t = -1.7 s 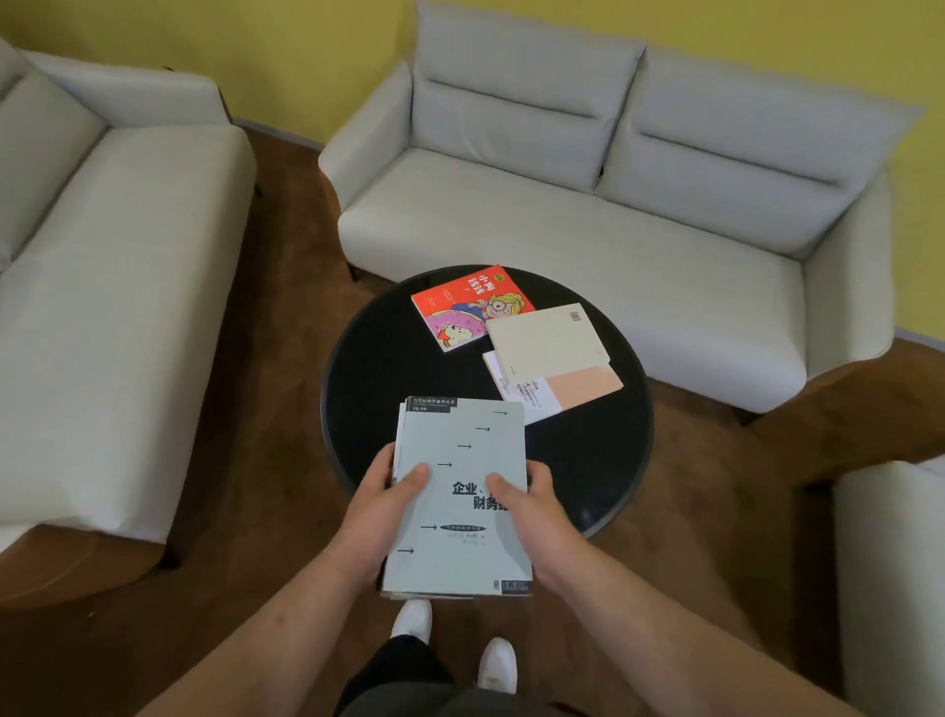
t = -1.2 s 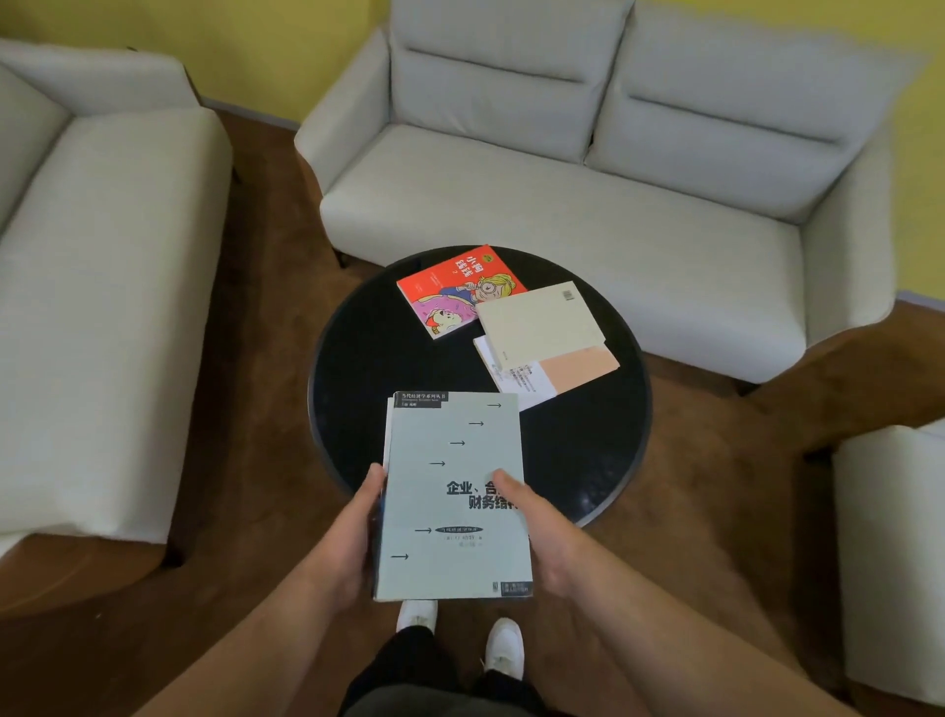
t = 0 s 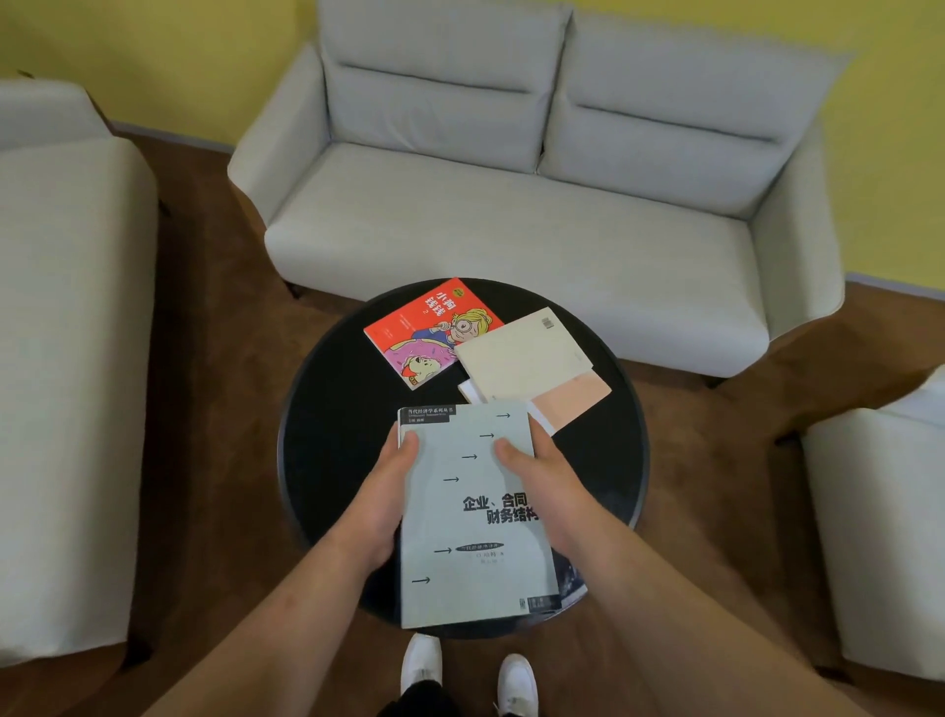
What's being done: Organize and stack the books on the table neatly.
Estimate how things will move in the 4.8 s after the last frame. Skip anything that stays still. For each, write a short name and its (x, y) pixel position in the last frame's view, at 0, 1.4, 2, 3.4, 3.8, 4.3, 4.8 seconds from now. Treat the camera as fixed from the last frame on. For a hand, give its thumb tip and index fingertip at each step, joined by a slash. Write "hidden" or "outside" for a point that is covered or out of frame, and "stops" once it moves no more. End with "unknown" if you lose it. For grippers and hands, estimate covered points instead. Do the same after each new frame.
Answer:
stack of books with pale blue-grey top cover: (474, 512) outside stops
red cartoon book: (431, 331) (436, 336) (436, 337) (453, 532) (466, 521) (453, 578) (396, 550)
cream book titled Hesitation: (523, 358) (518, 361) (518, 385) (632, 501) (584, 499) (472, 488) (470, 498)
left hand: (414, 433)/(437, 424) (422, 340)/(407, 314) (417, 340)/(405, 335) (424, 548)/(399, 553) (441, 541)/(408, 540) (376, 515)/(410, 526) (424, 541)/(419, 508)
right hand: (501, 439)/(501, 411) (510, 372)/(516, 337) (509, 372)/(513, 334) (657, 474)/(652, 467) (574, 450)/(574, 444) (537, 537)/(499, 517) (516, 520)/(517, 470)

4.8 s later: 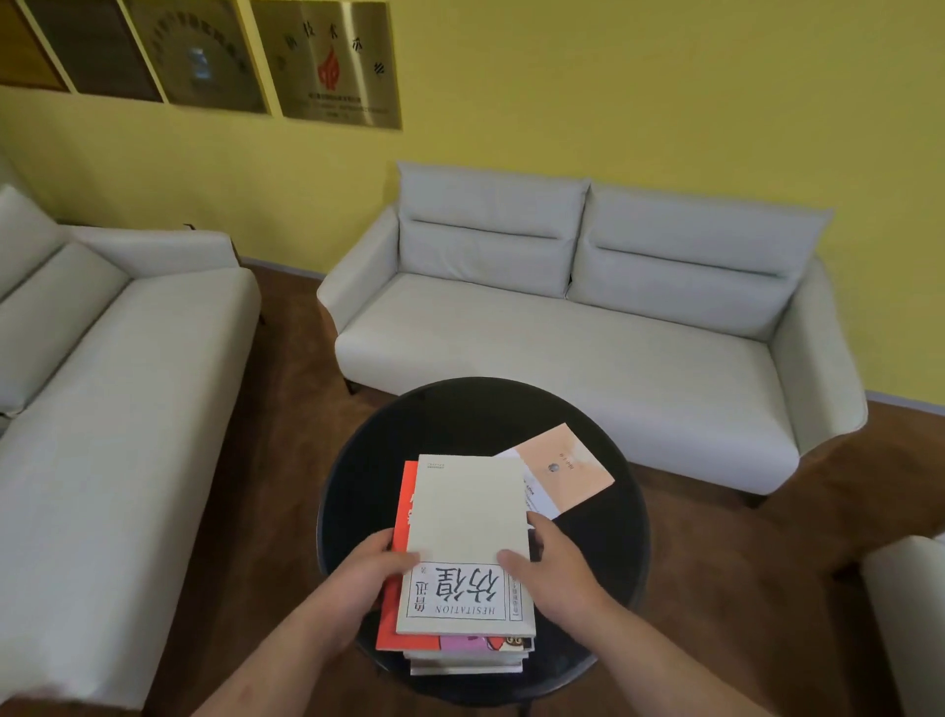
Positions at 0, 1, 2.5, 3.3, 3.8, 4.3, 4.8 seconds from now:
stack of books with pale blue-grey top cover: (467, 661) (447, 647) (490, 673) (490, 673) (490, 673) hidden hidden
red cartoon book: (402, 569) (407, 506) (511, 465) (511, 465) (511, 465) (417, 508) (416, 506)
cream book titled Hesitation: (468, 544) (474, 561) (463, 583) (463, 583) (463, 583) hidden hidden
peach and white book: (554, 472) (554, 472) (558, 491) (600, 465) (545, 500) (470, 560) (474, 561)
left hand: (424, 563)/(424, 540) (440, 535)/(429, 491) (516, 500)/(495, 469) (497, 482)/(490, 454) (483, 455)/(503, 458) (432, 536)/(408, 503) (432, 543)/(438, 533)
right hand: (499, 555)/(505, 517) (492, 544)/(504, 510) (575, 504)/(620, 488) (638, 460)/(641, 451) (612, 402)/(596, 416) (493, 544)/(508, 505) (493, 550)/(502, 540)

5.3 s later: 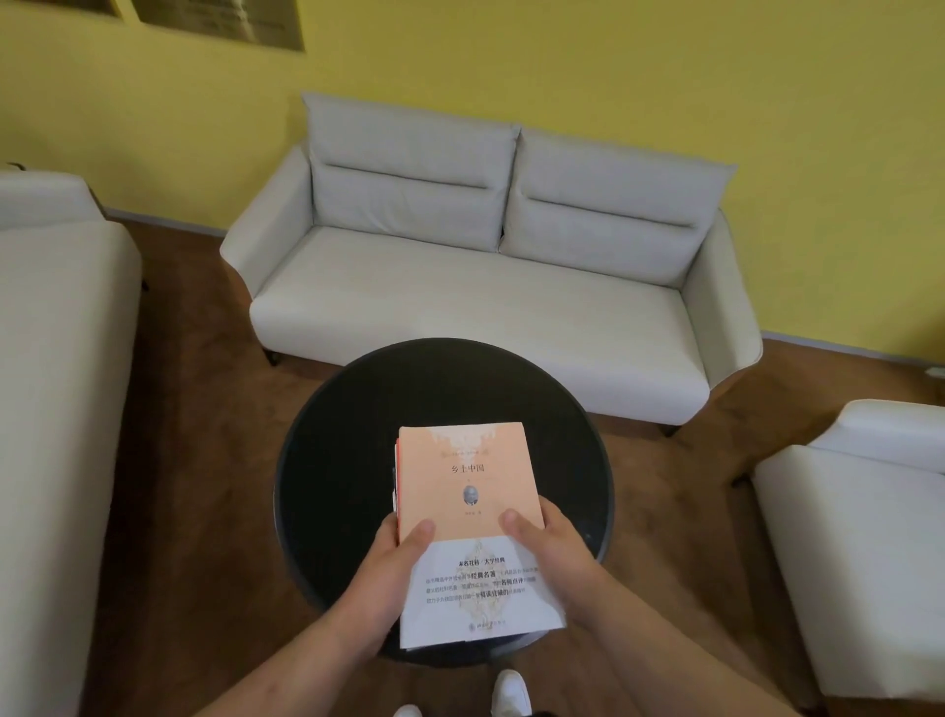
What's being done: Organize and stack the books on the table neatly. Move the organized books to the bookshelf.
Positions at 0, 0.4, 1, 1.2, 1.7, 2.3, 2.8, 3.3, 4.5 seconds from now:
red cartoon book: (397, 480) (420, 492) (422, 481) (429, 476) hidden hidden hidden hidden hidden
peach and white book: (474, 532) (497, 524) (509, 507) (519, 505) (450, 535) outside hidden hidden hidden
left hand: (433, 524)/(425, 510) (459, 517)/(456, 510) (471, 500)/(459, 500) (485, 498)/(460, 498) (414, 580)/(380, 562) outside unknown
right hand: (495, 516)/(501, 504) (524, 501)/(506, 517) (538, 492)/(517, 520) (542, 488)/(524, 511) (481, 491)/(465, 510) outside unknown

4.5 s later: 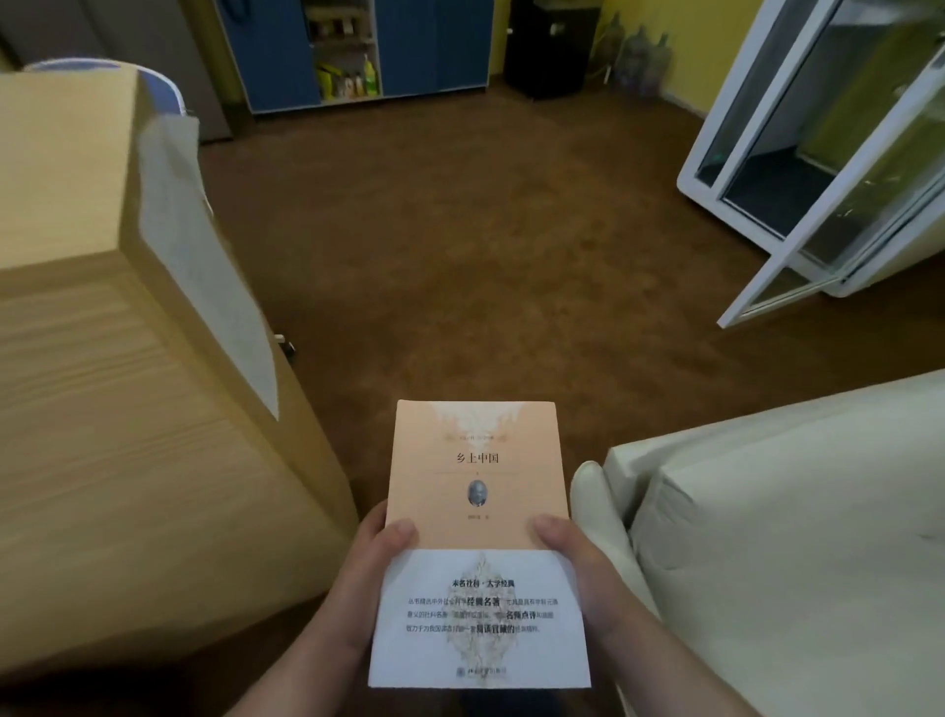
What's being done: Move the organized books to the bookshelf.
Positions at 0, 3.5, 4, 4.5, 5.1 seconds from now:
peach and white book: (478, 540) hidden outside outside outside

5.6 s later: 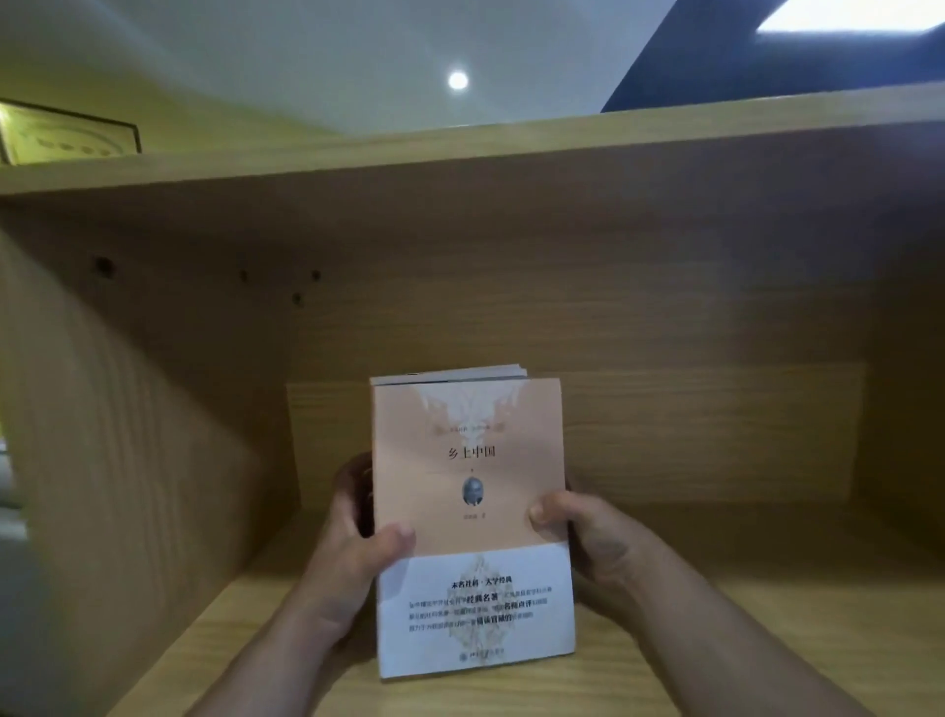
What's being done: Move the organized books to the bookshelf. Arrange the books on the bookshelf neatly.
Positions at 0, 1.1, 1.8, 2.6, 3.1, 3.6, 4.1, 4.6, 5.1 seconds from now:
stack of books with pale blue-grey top cover: hidden (293, 460) (285, 473) (255, 455) (254, 454) (253, 462) (255, 519) stops
red cartoon book: hidden (352, 472) (344, 490) (316, 474) (313, 473) (311, 474) (309, 511) stops
cream book titled Hesitation: hidden (369, 484) (362, 493) (333, 484) (330, 484) (327, 479) (331, 505) stops
peach and white book: (472, 525) (400, 492) (383, 482) (359, 473) (358, 471) (355, 469) (356, 498) stops
left hand: (420, 543)/(389, 461) (412, 512)/(278, 451) (344, 547)/(235, 443) (348, 538)/(292, 456) (350, 541)/(287, 460) (340, 541)/(294, 454) (302, 584)/(294, 521) outside/(292, 714) outside
right hand: (524, 533)/(497, 491) (384, 591)/(406, 499) (410, 598)/(433, 499) (339, 549)/(373, 480) (340, 555)/(372, 486) (334, 547)/(375, 485) (365, 555)/(383, 524) outside/(436, 716) outside

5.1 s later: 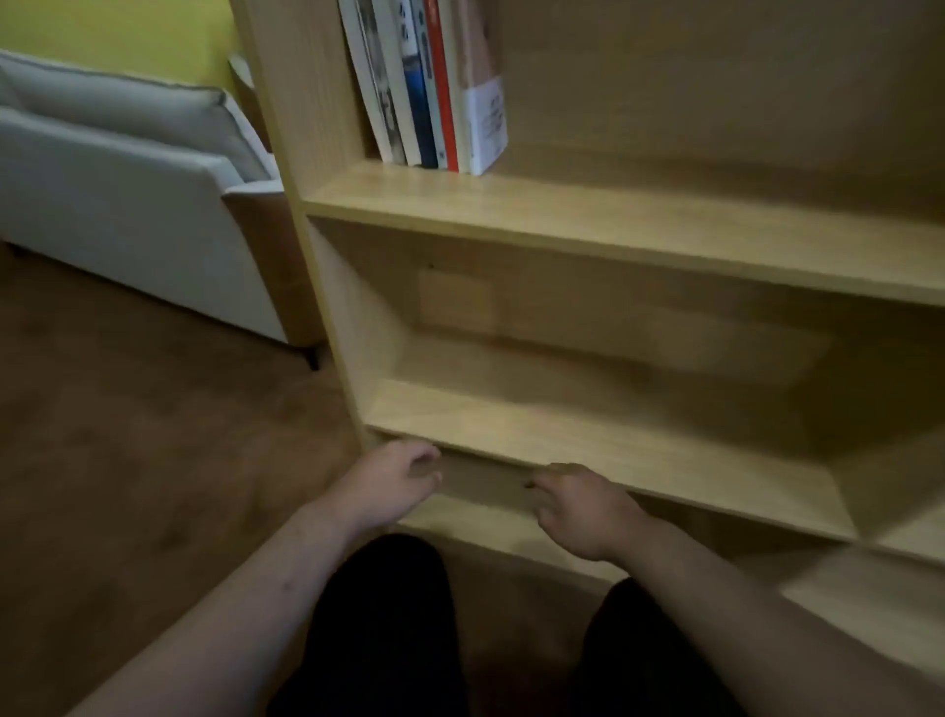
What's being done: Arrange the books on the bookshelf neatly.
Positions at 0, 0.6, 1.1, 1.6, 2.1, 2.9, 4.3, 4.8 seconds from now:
left hand: (446, 477)/(442, 468) (366, 519)/(367, 528) (60, 661)/(49, 660) outside outside (146, 157)/(159, 173) (419, 104)/(420, 108) (461, 84)/(461, 91)
right hand: (535, 503)/(523, 480) (488, 522)/(488, 540) (419, 494)/(401, 509) (149, 359)/(153, 383) (185, 266)/(191, 281) (296, 204)/(300, 217) (508, 124)/(511, 138) (537, 93)/(536, 101)

